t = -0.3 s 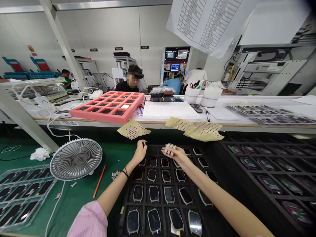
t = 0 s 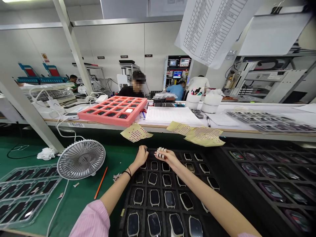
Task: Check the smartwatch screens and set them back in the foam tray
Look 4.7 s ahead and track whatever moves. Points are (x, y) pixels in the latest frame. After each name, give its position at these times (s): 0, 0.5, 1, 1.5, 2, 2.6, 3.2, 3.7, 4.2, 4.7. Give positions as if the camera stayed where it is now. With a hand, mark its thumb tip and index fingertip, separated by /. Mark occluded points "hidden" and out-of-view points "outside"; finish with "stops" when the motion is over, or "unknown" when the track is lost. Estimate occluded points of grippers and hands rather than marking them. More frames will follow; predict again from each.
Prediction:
stack of silver smartwatches: hidden hidden hidden hidden (190, 153) (202, 153) (207, 164) (193, 167) (182, 165) (152, 178)
left hand: (147, 152)/(149, 148) (170, 161)/(171, 150) (166, 157)/(163, 149) (167, 155)/(169, 150) (189, 158)/(191, 152) (201, 157)/(204, 153) (206, 171)/(209, 166) (189, 170)/(195, 167) (182, 169)/(186, 158) (153, 186)/(155, 164)
right hand: (157, 151)/(158, 151) (165, 151)/(163, 153) (171, 149)/(170, 146) (165, 166)/(164, 157) (171, 178)/(167, 167) (171, 178)/(168, 167) (171, 179)/(168, 168) (181, 181)/(175, 182) (183, 157)/(178, 153) (149, 173)/(146, 169)

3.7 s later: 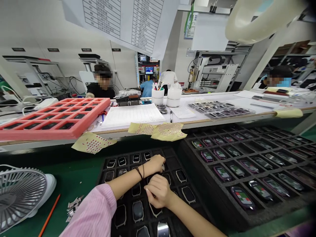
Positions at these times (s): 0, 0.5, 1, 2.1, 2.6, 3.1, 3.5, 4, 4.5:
stack of silver smartwatches: (163, 167) (148, 170) (113, 197) (108, 194) (107, 197) (105, 210) (111, 197) (112, 197) (110, 200)
small metal connector: hidden hidden hidden (97, 201) (98, 202) (96, 212) hidden hidden hidden
left hand: (159, 171)/(164, 166) (148, 175)/(153, 161) (114, 207)/(117, 179) (93, 204)/(97, 208) (99, 201)/(98, 209) (99, 211)/(99, 212) (85, 198)/(82, 200) (80, 200)/(79, 204) (89, 219)/(101, 210)
right hand: (145, 191)/(141, 193) (148, 162)/(145, 156) (108, 193)/(107, 187) (108, 186)/(104, 183) (105, 193)/(102, 186) (105, 201)/(99, 188) (109, 191)/(108, 176) (112, 186)/(106, 181) (110, 189)/(102, 186)

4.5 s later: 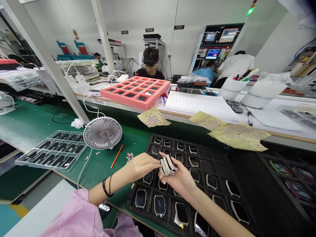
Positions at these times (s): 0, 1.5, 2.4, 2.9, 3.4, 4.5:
stack of silver smartwatches: (168, 165) (163, 172) (171, 160) (174, 162) (173, 157) (165, 161)
left hand: (155, 168)/(163, 168) (135, 155)/(132, 155) (163, 154)/(165, 153) (166, 157)/(168, 156) (162, 162)/(169, 156) (136, 162)/(136, 163)
right hand: (170, 157)/(160, 151) (162, 165)/(157, 156) (173, 160)/(178, 143) (175, 162)/(181, 144) (171, 155)/(180, 142) (166, 153)/(161, 151)

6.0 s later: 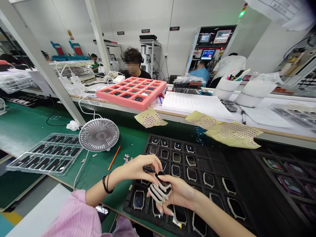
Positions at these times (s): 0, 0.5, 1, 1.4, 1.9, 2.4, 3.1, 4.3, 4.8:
stack of silver smartwatches: (160, 189) (171, 167) (183, 162) (188, 166) (192, 161) (190, 163) (189, 165) (192, 165) (193, 165)
silver smartwatch: hidden hidden hidden hidden (165, 146) (157, 145) (154, 148) stops
left hand: (159, 188)/(157, 178) (173, 175)/(179, 155) (183, 167)/(189, 156) (193, 177)/(194, 162) (176, 149)/(173, 144) (159, 141)/(164, 137) (149, 140)/(157, 141) (168, 140)/(175, 139) (171, 144)/(180, 145)
right hand: (158, 174)/(152, 195) (170, 162)/(173, 146) (183, 159)/(187, 145) (186, 168)/(181, 162) (189, 159)/(185, 156) (187, 160)/(184, 158) (185, 162)/(183, 159) (188, 163)/(185, 159) (189, 163)/(186, 159)

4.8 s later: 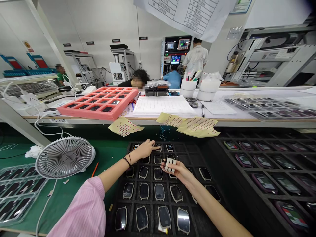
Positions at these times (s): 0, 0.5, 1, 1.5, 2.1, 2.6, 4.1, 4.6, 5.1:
stack of silver smartwatches: (170, 165) (172, 164) (171, 165) (178, 159) (196, 152) (188, 152) hidden hidden hidden
left hand: (151, 149)/(160, 148) (162, 146)/(170, 144) (152, 144)/(160, 142) (154, 146)/(164, 143) (187, 151)/(191, 139) (188, 157)/(193, 146) (10, 191)/(10, 184) (61, 164)/(61, 162) (58, 168)/(59, 166)
right hand: (166, 165)/(164, 161) (168, 163)/(166, 159) (168, 164)/(165, 160) (174, 158)/(173, 154) (191, 150)/(192, 148) (192, 146)/(186, 148) (189, 155)/(188, 151) (189, 159)/(187, 154) (188, 158)/(187, 154)

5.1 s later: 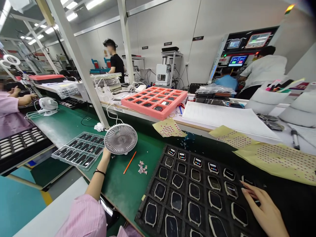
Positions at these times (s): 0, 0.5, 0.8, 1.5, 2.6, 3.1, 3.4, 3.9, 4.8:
stack of silver smartwatches: hidden hidden hidden (217, 179) (185, 166) (187, 164) (183, 159) (182, 165) (170, 159)
left hand: (112, 142)/(112, 141) (171, 167)/(175, 166) (214, 187)/(215, 180) (217, 189)/(219, 177) (183, 170)/(189, 167) (188, 171)/(193, 162) (181, 165)/(188, 159) (180, 170)/(186, 166) (168, 163)/(174, 157)
right hand: (244, 191)/(241, 184) (248, 188)/(243, 181) (251, 188)/(244, 181) (269, 190)/(262, 183) (258, 189)/(250, 184) (254, 188)/(247, 184) (252, 188)/(245, 184) (251, 188)/(244, 184) (240, 185)/(233, 179)

